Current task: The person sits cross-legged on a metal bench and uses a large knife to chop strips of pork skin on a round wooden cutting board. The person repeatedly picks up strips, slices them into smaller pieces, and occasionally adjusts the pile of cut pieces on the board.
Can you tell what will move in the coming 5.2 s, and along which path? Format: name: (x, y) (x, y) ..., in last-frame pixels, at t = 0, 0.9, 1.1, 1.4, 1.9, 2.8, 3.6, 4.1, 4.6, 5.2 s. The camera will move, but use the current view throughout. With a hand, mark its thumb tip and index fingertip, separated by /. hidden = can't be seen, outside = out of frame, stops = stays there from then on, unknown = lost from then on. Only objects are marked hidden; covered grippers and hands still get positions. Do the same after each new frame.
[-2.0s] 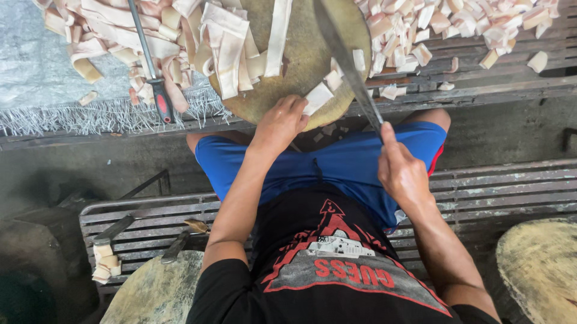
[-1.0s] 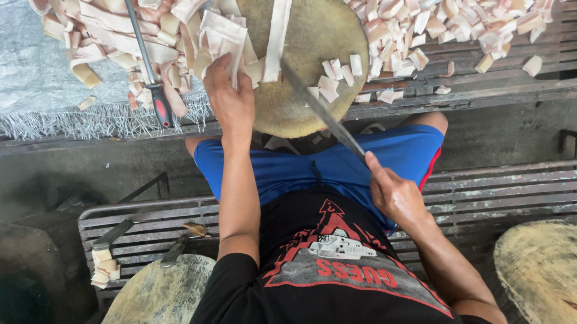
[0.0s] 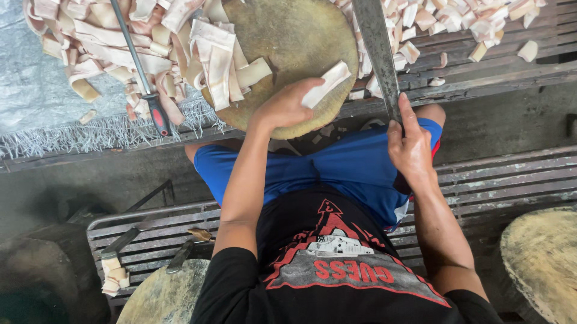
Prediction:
large knife: (381, 59) (342, 75) (355, 65) (346, 69) (343, 75) (313, 116) (399, 53) (414, 70) (365, 69) (332, 86)
long white pork skin strip: (325, 86) (313, 94) (308, 97) (308, 96) (310, 93) (321, 88) hidden hidden hidden hidden
wide pale pork skin strip: (253, 73) (253, 73) (253, 73) (253, 73) (253, 73) (257, 74) (321, 74) (323, 100) (326, 95) (324, 92)
left hand: (310, 112)/(324, 77) (289, 120)/(289, 97) (284, 121)/(285, 103) (286, 117)/(289, 104) (290, 113)/(295, 104) (249, 88)/(246, 66) (310, 75)/(288, 53) (306, 126)/(299, 104) (308, 122)/(302, 104) (312, 115)/(304, 100)
right hand: (394, 123)/(406, 95) (380, 146)/(379, 116) (381, 145)/(385, 117) (382, 147)/(383, 120) (375, 150)/(377, 125) (372, 173)/(364, 146) (406, 120)/(420, 92) (401, 147)/(415, 124) (386, 149)/(393, 123) (377, 152)/(372, 123)

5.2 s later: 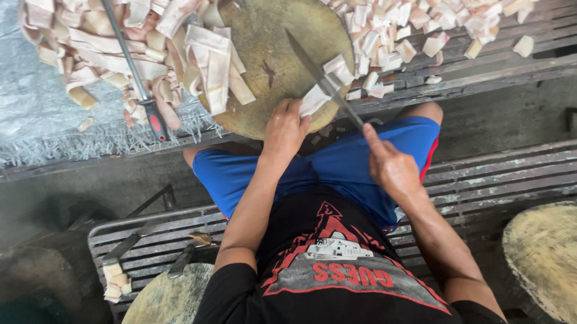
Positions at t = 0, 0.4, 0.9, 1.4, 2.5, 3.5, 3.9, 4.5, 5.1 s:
large knife: (328, 86) (317, 90) (315, 93) (325, 90) (370, 43) (343, 67) (348, 67) (342, 71) (360, 72)
wide pale pork skin strip: (320, 92) (318, 89) (323, 81) (334, 70) hidden hidden hidden hidden hidden
long pale pink pork skin strip: (216, 79) (216, 79) (216, 79) (218, 72) (168, 55) (317, 93) (317, 92) (310, 97) (309, 96)
left hand: (308, 115)/(300, 100) (310, 110)/(302, 96) (288, 107)/(268, 84) (221, 101)/(205, 77) (163, 60)/(165, 50) (284, 119)/(284, 111) (285, 121)/(289, 110) (278, 118)/(288, 107) (284, 114)/(293, 105)
right hand: (374, 151)/(369, 123) (368, 155)/(363, 127) (365, 160)/(358, 132) (378, 148)/(371, 121) (391, 110)/(398, 82) (385, 142)/(382, 112) (385, 143)/(385, 114) (385, 146)/(383, 118) (385, 146)/(396, 125)

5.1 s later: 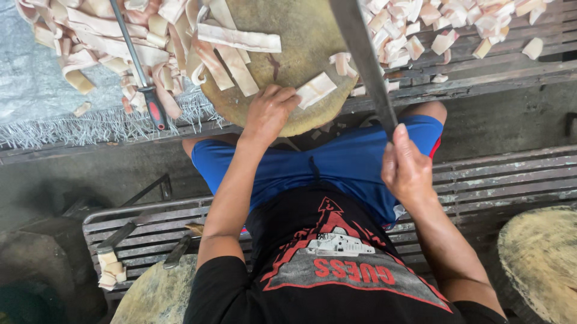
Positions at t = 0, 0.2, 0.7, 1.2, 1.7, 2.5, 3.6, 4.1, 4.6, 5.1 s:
large knife: (368, 67) (328, 83) (324, 88) (328, 84) (374, 42) (311, 59) (367, 47) (345, 64) (355, 54) (364, 60)
pale pink pork skin strip: (239, 39) (239, 39) (239, 39) (239, 39) (236, 42) (245, 31) (319, 68) (325, 96) (309, 98) (299, 101)
left hand: (287, 108)/(297, 99) (289, 108)/(297, 100) (291, 106)/(299, 99) (269, 92)/(279, 78) (228, 52)/(222, 33) (281, 109)/(272, 89) (302, 102)/(305, 74) (292, 113)/(296, 81) (287, 105)/(287, 91) (291, 103)/(291, 91)
right hand: (390, 143)/(403, 123) (377, 155)/(371, 124) (374, 159)/(368, 129) (376, 157)/(374, 128) (399, 116)/(404, 87) (336, 119)/(340, 89) (387, 120)/(396, 88) (381, 140)/(383, 108) (386, 138)/(391, 109) (388, 142)/(397, 115)

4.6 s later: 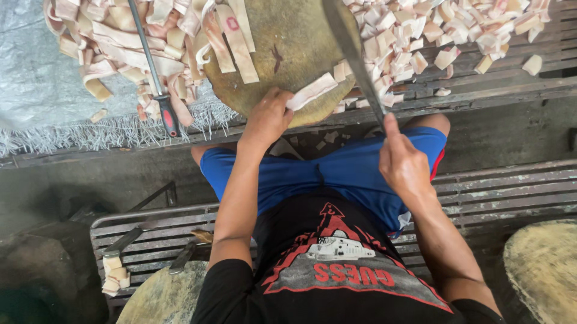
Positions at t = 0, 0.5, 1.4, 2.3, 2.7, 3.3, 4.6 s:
large knife: (356, 63) (364, 68) (349, 75) (370, 53) (379, 60) (341, 76) (323, 90)
pork skin strip with red stamp: (238, 45) (238, 45) (238, 45) (235, 37) (313, 60) (315, 99) (316, 96)
left hand: (291, 110)/(291, 97) (295, 109)/(295, 97) (299, 111)/(297, 101) (257, 60)/(222, 44) (284, 93)/(296, 71) (291, 121)/(293, 100) (288, 119)/(293, 115)
right hand: (386, 142)/(390, 115) (388, 146)/(396, 120) (376, 157)/(382, 132) (391, 123)/(396, 93) (394, 133)/(406, 104) (380, 147)/(380, 117) (370, 155)/(364, 127)

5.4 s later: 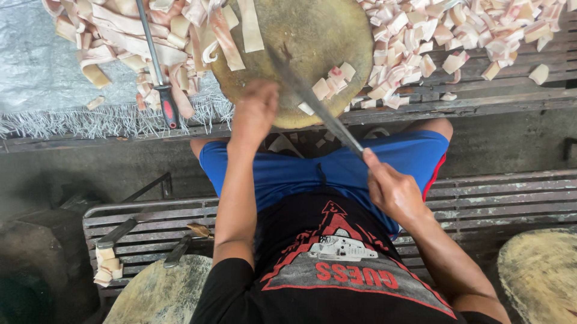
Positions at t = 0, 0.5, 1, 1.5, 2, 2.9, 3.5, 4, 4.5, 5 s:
large knife: (317, 106) (382, 46) (385, 58) (373, 73) (374, 78) (343, 88) (353, 77) (350, 79) (324, 92) (312, 112)
cream pork skin strip: (250, 22) (239, 8) (300, 28) (307, 56) (333, 80) (319, 98) (313, 100) (309, 102) stops
left hand: (274, 95)/(276, 88) (261, 23)/(235, 3) (302, 53)/(294, 17) (317, 83)/(285, 60) (317, 100)/(330, 73) (286, 129)/(291, 107) (286, 120)/(295, 110) (288, 114)/(296, 106) (283, 106)/(286, 100) (245, 55)/(208, 37)
right hand: (372, 174)/(369, 149) (394, 110)/(403, 80) (391, 127)/(403, 98) (386, 141)/(396, 111) (386, 138)/(397, 109) (380, 154)/(381, 127) (385, 156)/(390, 130) (379, 154)/(385, 130) (364, 167)/(362, 140) (369, 173)/(361, 145)

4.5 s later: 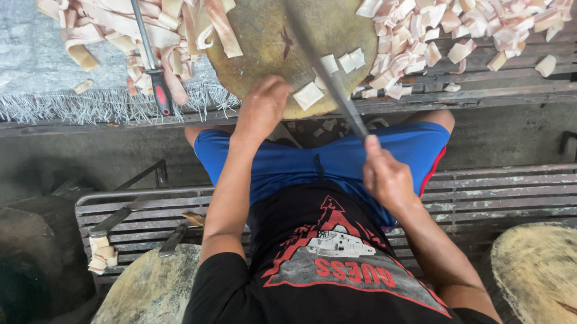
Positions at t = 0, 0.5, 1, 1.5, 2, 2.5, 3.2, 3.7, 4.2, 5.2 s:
large knife: (329, 81) (316, 103) (400, 45) (413, 61) (379, 68) (389, 69) (334, 84) (361, 60) (403, 58) (404, 63)
narrow pink pork skin strip: (224, 29) (220, 22) (238, 19) (333, 81) (328, 88) (329, 89) (316, 97) hidden hidden hidden
wide cream pork skin strip: hidden hidden (215, 15) (215, 15) (215, 15) (215, 15) (215, 15) (221, 12) (295, 44) (340, 88)
left hand: (286, 95)/(289, 89) (246, 41)/(208, 20) (258, 32)/(246, 16) (305, 97)/(321, 76) (301, 106)/(306, 97) (300, 103)/(309, 96) (298, 103)/(302, 101) (222, 32)/(202, 1) (278, 40)/(282, 33) (320, 104)/(320, 86)
right hand: (368, 160)/(367, 132) (373, 166)/(366, 138) (413, 117)/(423, 88) (415, 137)/(432, 113) (400, 148)/(410, 124) (399, 149)/(413, 125) (377, 158)/(375, 130) (392, 135)/(396, 106) (413, 131)/(426, 103) (418, 146)/(434, 122)

